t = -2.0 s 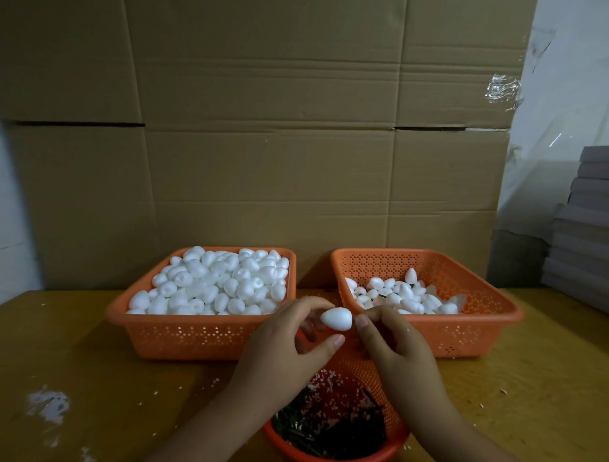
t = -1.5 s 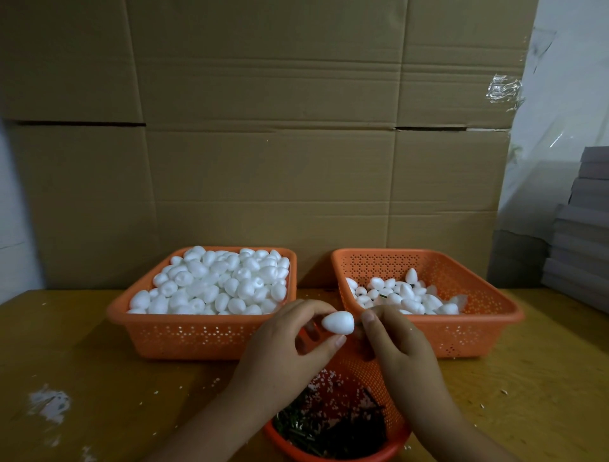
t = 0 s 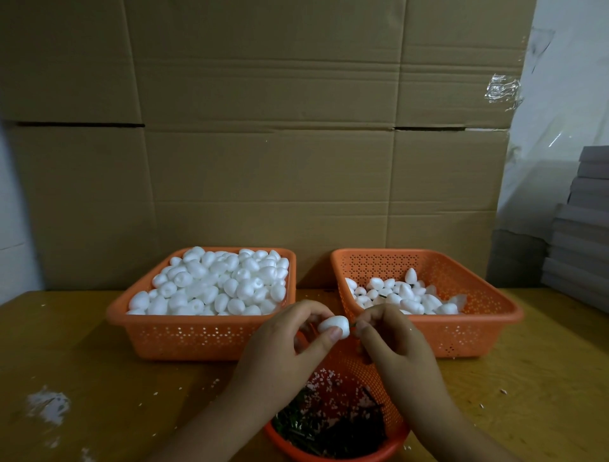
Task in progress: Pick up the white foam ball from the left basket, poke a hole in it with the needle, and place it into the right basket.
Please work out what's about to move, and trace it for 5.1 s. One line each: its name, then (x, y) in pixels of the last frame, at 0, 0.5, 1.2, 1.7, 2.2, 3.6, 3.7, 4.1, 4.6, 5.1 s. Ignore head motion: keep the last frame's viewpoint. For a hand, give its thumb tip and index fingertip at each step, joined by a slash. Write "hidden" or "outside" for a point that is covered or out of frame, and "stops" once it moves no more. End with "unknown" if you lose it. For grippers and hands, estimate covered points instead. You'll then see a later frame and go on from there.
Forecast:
white foam ball: (335, 327) (348, 335) (338, 332) (332, 327) (332, 333) (338, 326) (347, 316) (402, 300) hidden hidden
thin green needle stem: (352, 326) (345, 324) (334, 322) (316, 327) hidden hidden hidden hidden hidden hidden
left hand: (341, 330)/(338, 317) (353, 353)/(348, 324) (348, 348)/(344, 327) (342, 343)/(340, 322) (348, 343)/(342, 336) (347, 351)/(345, 308) (347, 349)/(345, 308) (316, 312)/(321, 297) (210, 284)/(208, 277) (203, 294)/(198, 289)
right hand: (355, 324)/(353, 333) (363, 316)/(364, 341) (352, 324)/(335, 321) (345, 329)/(334, 336) (341, 330)/(340, 343) (334, 343)/(344, 327) (342, 332)/(353, 318) (409, 296)/(421, 265) (306, 417)/(293, 370) (306, 423)/(293, 369)

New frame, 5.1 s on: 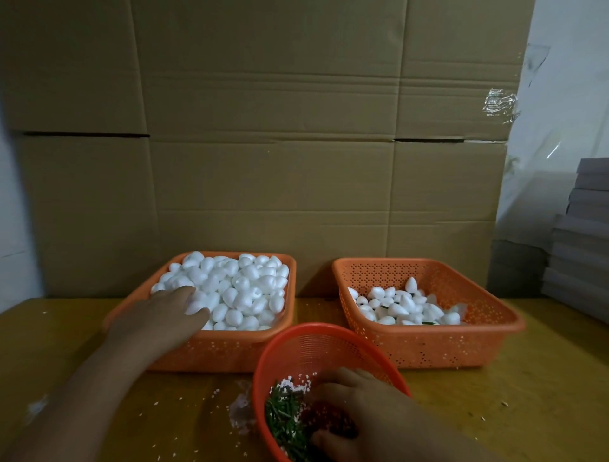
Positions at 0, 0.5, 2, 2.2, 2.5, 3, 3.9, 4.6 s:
white foam ball: hidden (190, 304) hidden (319, 368) (317, 351) (318, 343) (323, 340) (318, 327)
left hand: (204, 303)/(199, 297) (209, 301)/(217, 298) unknown
right hand: (307, 435)/(294, 379) (306, 432)/(292, 381) (318, 445)/(306, 428) (321, 420)/(307, 408) (331, 385)/(315, 371) (335, 368)/(315, 338) (338, 362)/(327, 341) (342, 364)/(320, 330)

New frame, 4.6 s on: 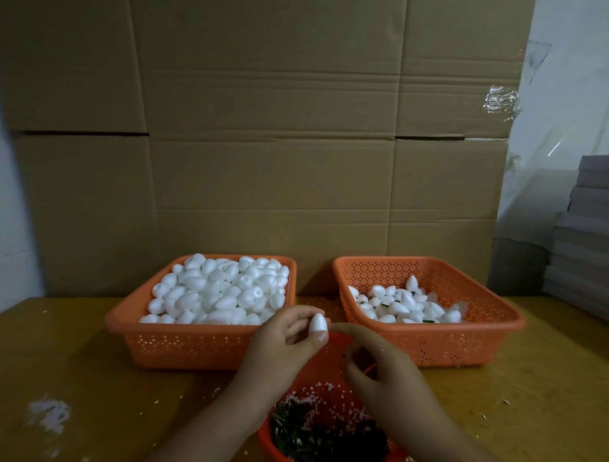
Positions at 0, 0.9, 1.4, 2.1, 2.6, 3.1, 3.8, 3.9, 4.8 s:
white foam ball: (318, 325) (311, 310) (319, 309) (321, 317) (323, 325) (325, 321) (320, 311) (321, 312) (321, 316)
left hand: (326, 329)/(326, 309) (310, 326)/(325, 302) (321, 313)/(332, 311) (336, 321)/(333, 325) (339, 335)/(335, 325) (334, 327)/(336, 322) (325, 318)/(328, 305) (327, 319)/(330, 306) (325, 322)/(327, 313)
right hand: (342, 362)/(320, 328) (338, 363)/(323, 337) (339, 364)/(323, 339) (339, 362)/(331, 323) (334, 365)/(319, 306) (339, 359)/(328, 313) (337, 365)/(321, 327) (335, 367)/(319, 330) (339, 362)/(326, 315)

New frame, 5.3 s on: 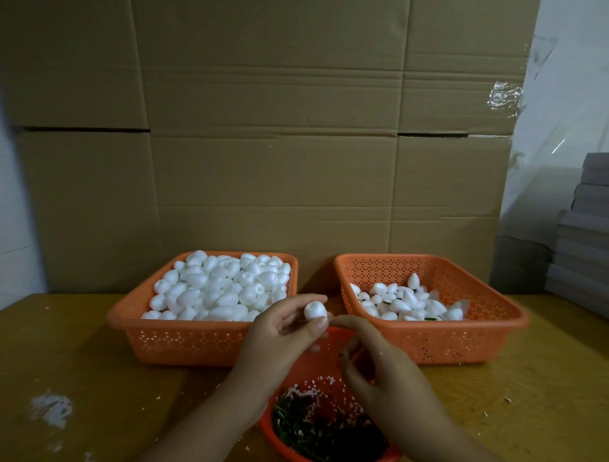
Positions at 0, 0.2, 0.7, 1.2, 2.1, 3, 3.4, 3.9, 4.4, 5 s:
white foam ball: (315, 311) (313, 315) (320, 321) (330, 327) (340, 336) (333, 328) stops
left hand: (325, 320)/(329, 299) (329, 318)/(331, 305) (333, 330)/(337, 307) (337, 337)/(340, 316) (346, 342)/(360, 313) (338, 332)/(344, 310) (338, 333)/(340, 313) (340, 345)/(340, 311) (343, 339)/(346, 316) (342, 342)/(344, 316)
right hand: (337, 360)/(321, 323) (336, 359)/(322, 325) (342, 347)/(335, 339) (367, 320)/(362, 326) (359, 325)/(356, 329) (356, 325)/(349, 327) (353, 327)/(350, 328) (357, 324)/(354, 336) (355, 322)/(356, 347) (356, 325)/(350, 337)

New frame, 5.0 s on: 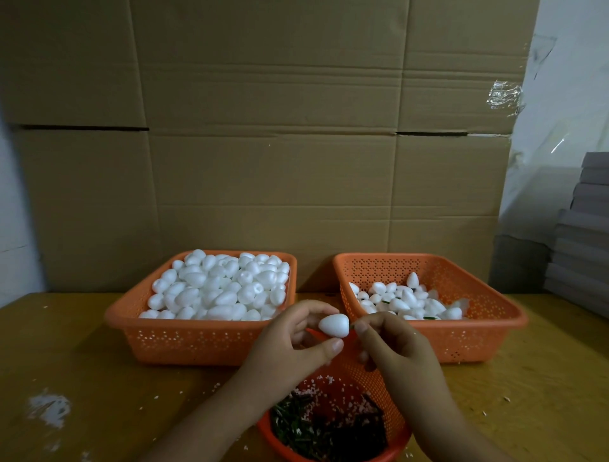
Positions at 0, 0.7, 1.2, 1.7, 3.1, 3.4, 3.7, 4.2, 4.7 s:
white foam ball: (334, 325) (338, 332) (335, 327) (330, 327) (339, 326) (343, 332) (340, 336) (337, 328) (328, 330)
thin green needle stem: (352, 326) (352, 327) (352, 328) (348, 328) (358, 325) (355, 328) (339, 328) hidden hidden
left hand: (341, 341)/(343, 315) (343, 345)/(344, 313) (340, 338)/(342, 318) (335, 339)/(332, 322) (344, 343)/(345, 317) (348, 340)/(348, 320) (351, 349)/(342, 330) (340, 343)/(345, 318) (340, 342)/(341, 316)
right hand: (355, 324)/(349, 336) (358, 322)/(359, 353) (353, 329)/(349, 337) (347, 335)/(346, 340) (364, 321)/(356, 354) (363, 326)/(356, 341) (352, 332)/(338, 332) (345, 340)/(348, 337) (346, 344)/(345, 316)

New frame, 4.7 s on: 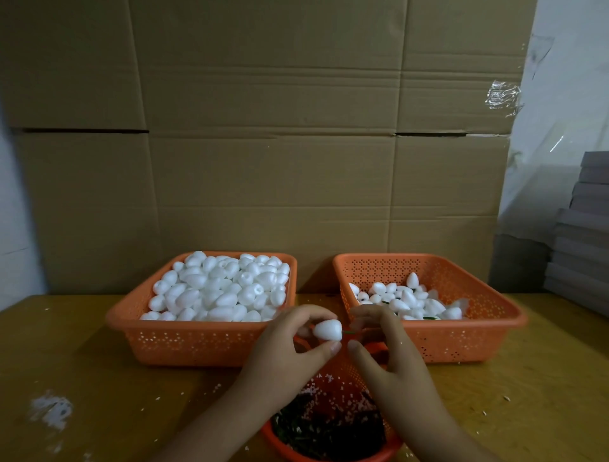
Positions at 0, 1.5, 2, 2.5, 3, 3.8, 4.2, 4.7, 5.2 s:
white foam ball: (328, 331) (368, 302) hidden hidden hidden hidden hidden hidden hidden
white foam ball: hidden hidden hidden (219, 307) (258, 320) (338, 345) (327, 332) (327, 324) (328, 331)
left hand: (340, 342)/(341, 317) (339, 327)/(341, 293) (231, 292)/(229, 285) (229, 301)/(223, 312) (264, 279)/(264, 266) (335, 337)/(347, 334) (325, 326)/(339, 322) (328, 336)/(326, 307) (350, 342)/(335, 326)
right hand: (345, 344)/(345, 317) (367, 315)/(372, 300) (355, 338)/(343, 324) (300, 430)/(283, 389) (303, 429)/(282, 394) (320, 417)/(302, 412) (339, 379)/(315, 382) (313, 413)/(295, 391) (314, 411)/(297, 404)

